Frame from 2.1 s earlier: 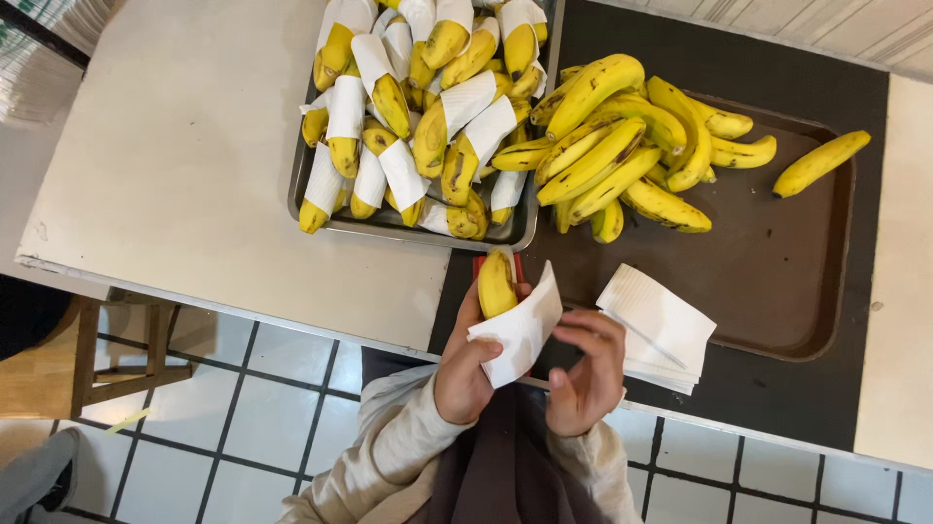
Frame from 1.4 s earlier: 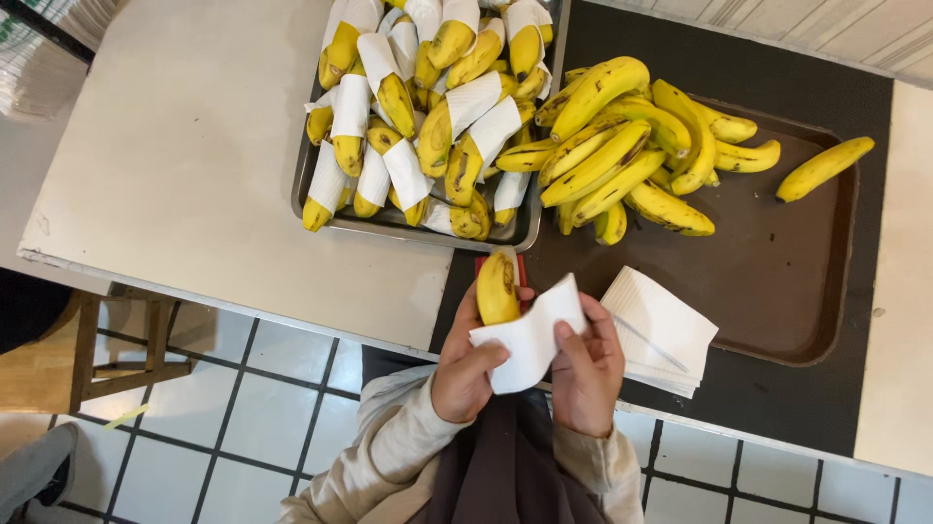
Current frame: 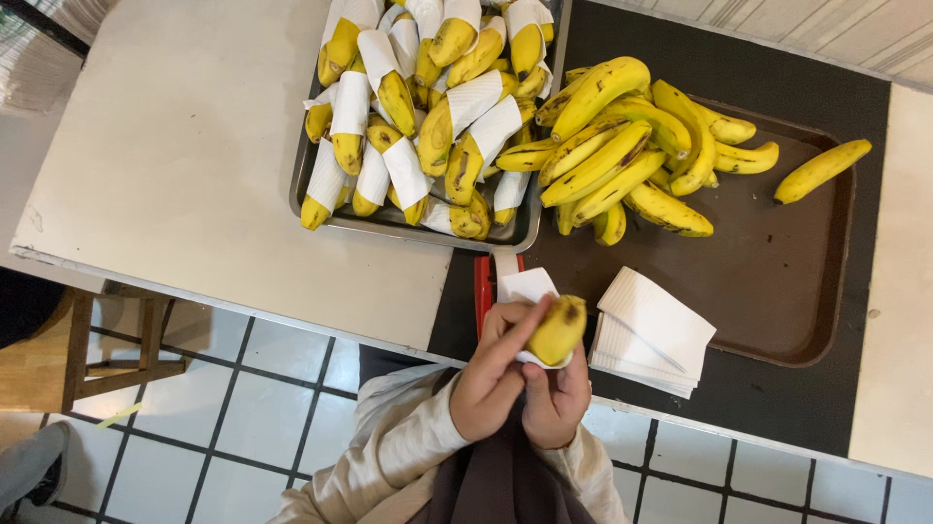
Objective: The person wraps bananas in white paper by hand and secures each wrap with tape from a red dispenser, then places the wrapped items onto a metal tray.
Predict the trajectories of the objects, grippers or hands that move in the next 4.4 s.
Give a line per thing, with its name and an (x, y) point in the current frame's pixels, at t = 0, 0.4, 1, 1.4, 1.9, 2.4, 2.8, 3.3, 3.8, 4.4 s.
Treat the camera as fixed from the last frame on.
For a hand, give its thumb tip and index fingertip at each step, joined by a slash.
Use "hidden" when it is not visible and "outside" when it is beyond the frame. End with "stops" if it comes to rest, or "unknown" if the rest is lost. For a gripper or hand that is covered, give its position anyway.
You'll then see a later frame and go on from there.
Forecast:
yellow banana with a dark bruised tip: (555, 333) (561, 320) (520, 320) (507, 315) (526, 324) (492, 317) (496, 319) (487, 310) (487, 322) (491, 323)
white paper strip: (531, 298) (542, 319) (519, 346) (509, 333) (495, 336) (491, 332) (493, 328) (485, 319) stops
left hand: (531, 366)/(547, 306) (515, 349)/(475, 272) (488, 337)/(498, 287) (478, 361)/(470, 276) (498, 335)/(488, 281) (486, 345)/(509, 291) (486, 340)/(513, 303) (485, 336)/(501, 297) (489, 338)/(501, 323) (489, 343)/(508, 320)
right hand: (534, 374)/(562, 330) (575, 347)/(575, 312) (531, 352)/(550, 301) (497, 372)/(538, 328) (536, 372)/(565, 325) (531, 364)/(543, 328) (528, 362)/(524, 345) (507, 368)/(502, 353) (531, 386)/(513, 358) (512, 366)/(510, 351)

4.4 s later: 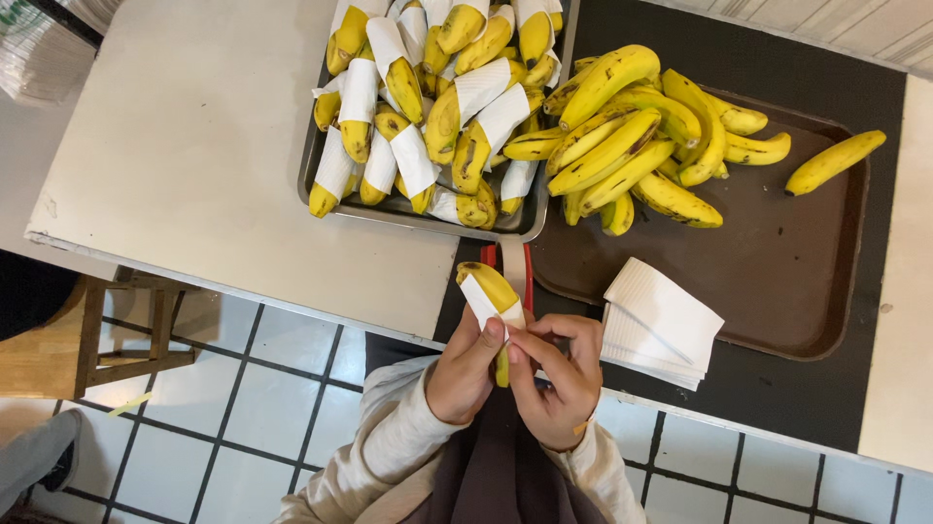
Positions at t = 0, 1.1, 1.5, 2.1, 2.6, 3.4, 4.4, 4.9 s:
yellow banana with a dark bruised tip: (496, 309) (455, 308) (460, 323) (442, 313) (463, 309) (469, 305) (466, 306) (475, 306)
white paper strip: (490, 309) (456, 318) (461, 332) (443, 323) (463, 321) (466, 317) stops
left hand: (494, 328)/(513, 307) (482, 316)/(477, 303) (482, 327)/(480, 317) (460, 318)/(460, 308) (491, 321)/(485, 303) (498, 315)/(488, 296) (487, 321)/(492, 304) (504, 323)/(498, 301)
right hand: (516, 349)/(514, 335) (517, 356)/(513, 359) (511, 389)/(516, 405) (524, 394)/(524, 402) (519, 370)/(506, 355) (505, 332)/(561, 269) (486, 338)/(510, 290) (511, 330)/(573, 293)

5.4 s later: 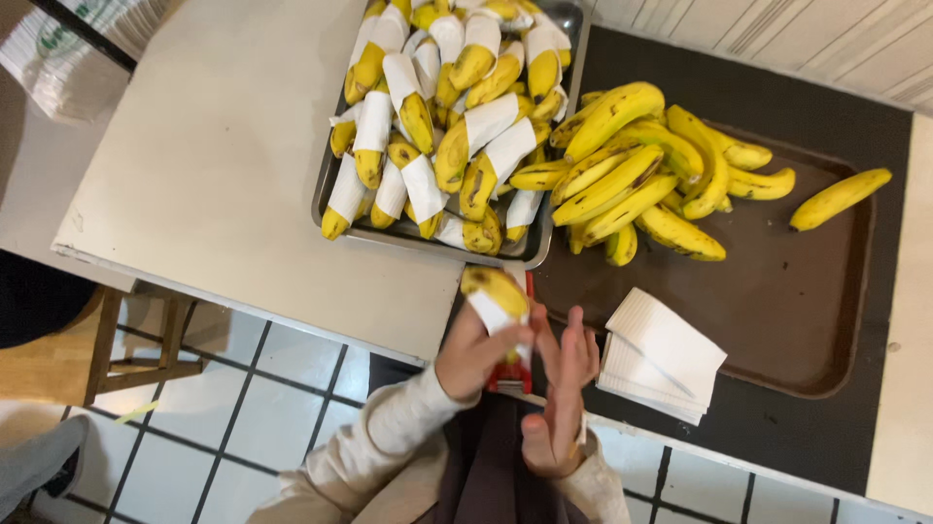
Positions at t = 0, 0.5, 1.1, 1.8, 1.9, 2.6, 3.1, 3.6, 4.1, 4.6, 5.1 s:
yellow banana with a dark bruised tip: (499, 304) outside (573, 74) stops
white paper strip: (497, 313) outside (558, 61) stops
yellow banana with a greenish tip: (609, 186) (609, 186) (609, 186) (609, 186) (609, 186) (601, 178) (647, 189) (531, 333) (513, 327) (493, 325) (511, 339)
white paper strip: (666, 339) (666, 339) (676, 338) (675, 349) (685, 351) (512, 326) (504, 336) (504, 363) (505, 354) (499, 333) (508, 342)
left hand: (535, 333)/(528, 321) (510, 3)/outside (575, 196)/(589, 154) (522, 304)/(537, 273) (523, 306)/(537, 273) (507, 330)/(496, 356) (496, 347)/(498, 332) (514, 367)/(520, 345) (484, 369)/(515, 301) (494, 350)/(501, 308) (522, 362)/(518, 320)
right hand: (532, 429)/(570, 340) (690, 415)/(705, 394) (681, 362)/(749, 366) (743, 373)/(749, 375) (750, 380)/(752, 383) (586, 229)/(592, 187) (631, 212)/(635, 180) (529, 361)/(533, 313) (507, 367)/(534, 338) (513, 354)/(548, 322) (524, 358)/(532, 366)

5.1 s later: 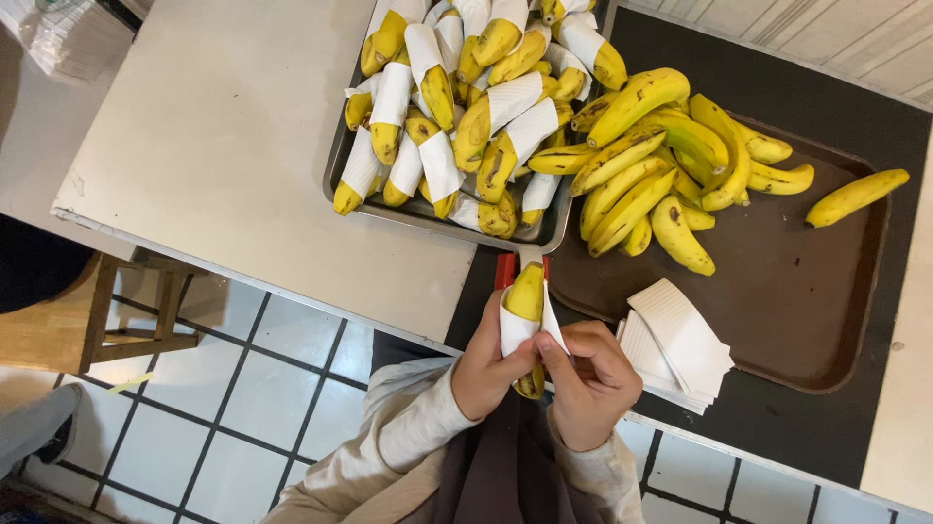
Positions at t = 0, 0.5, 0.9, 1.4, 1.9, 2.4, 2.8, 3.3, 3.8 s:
yellow banana with a greenish tip: (525, 323) (527, 324) (531, 328) (495, 329) (477, 359) (477, 357) (463, 340) (518, 329) (524, 327)
white paper strip: (525, 326) (527, 323) (529, 327) (493, 324) (475, 351) (474, 350) (461, 334) (513, 332) (521, 330)
left hand: (539, 346)/(535, 304) (538, 350)/(535, 304) (536, 348)/(537, 307) (494, 330)/(503, 312) (475, 358)/(479, 338) (474, 354)/(482, 342) (456, 346)/(467, 319) (509, 346)/(520, 307) (516, 346)/(522, 305)
right hand: (542, 342)/(550, 351) (538, 349)/(528, 342) (535, 344)/(530, 332) (562, 340)/(565, 327) (524, 362)/(515, 367) (517, 392)/(514, 407) (537, 415)/(531, 417) (547, 390)/(538, 373) (541, 350)/(604, 293)

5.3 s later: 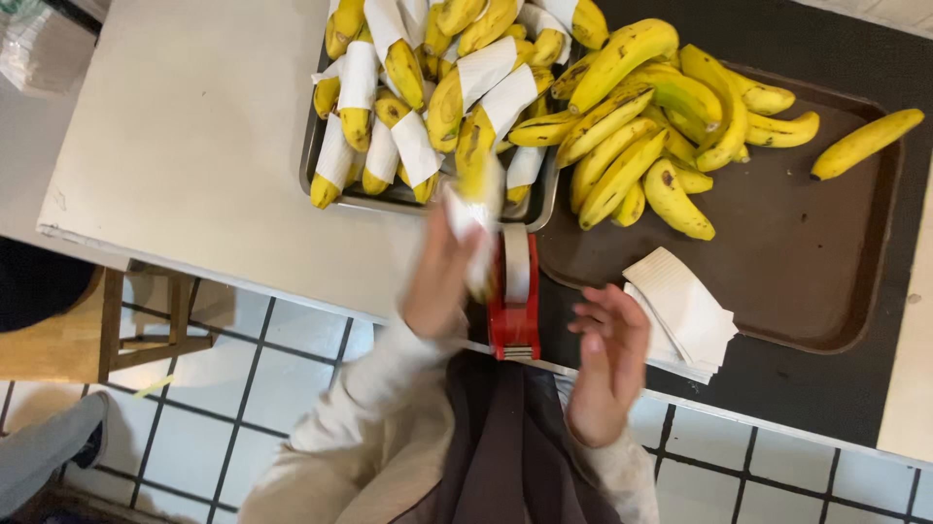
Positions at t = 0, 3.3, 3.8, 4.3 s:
long yellow banana: (866, 143) (866, 143) (829, 157) (827, 210)
right hand: (593, 343)/(612, 300) (779, 269)/(796, 254) (780, 160)/(823, 140) (825, 239)/(831, 225)

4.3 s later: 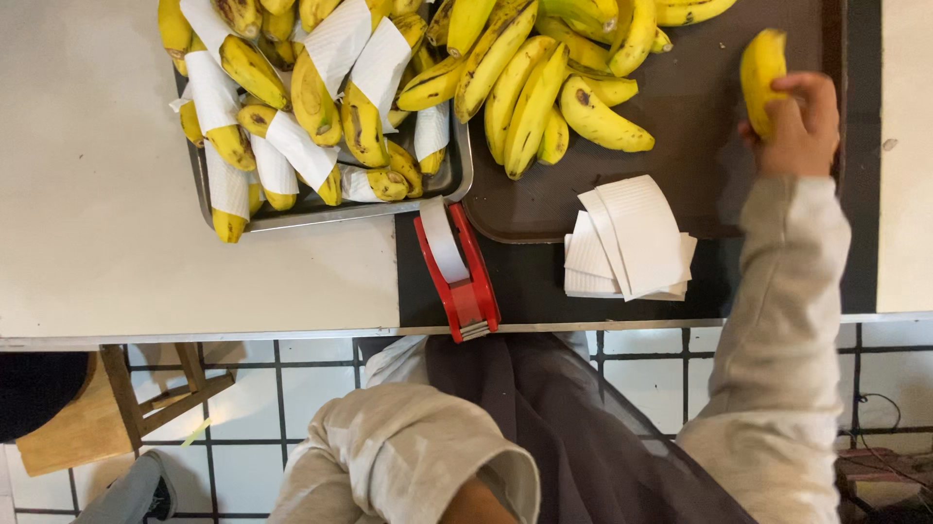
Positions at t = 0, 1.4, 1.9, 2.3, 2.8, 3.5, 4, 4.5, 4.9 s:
long yellow banana: (764, 84) (525, 344) (533, 324) (508, 284) (497, 302) (500, 269) (505, 266) (517, 271) (543, 283)
white paper strip: (640, 234) (636, 239) (707, 245) (597, 258) (572, 307) (530, 296) (529, 277) (520, 297) (535, 310)
right hand: (773, 116)/(775, 98) (652, 237)/(680, 236) (725, 266)/(726, 260) (608, 284)/(617, 280) (584, 320)/(547, 309) (507, 325)/(527, 282) (516, 335)/(521, 292) (536, 311)/(559, 261) (539, 332)/(563, 263)

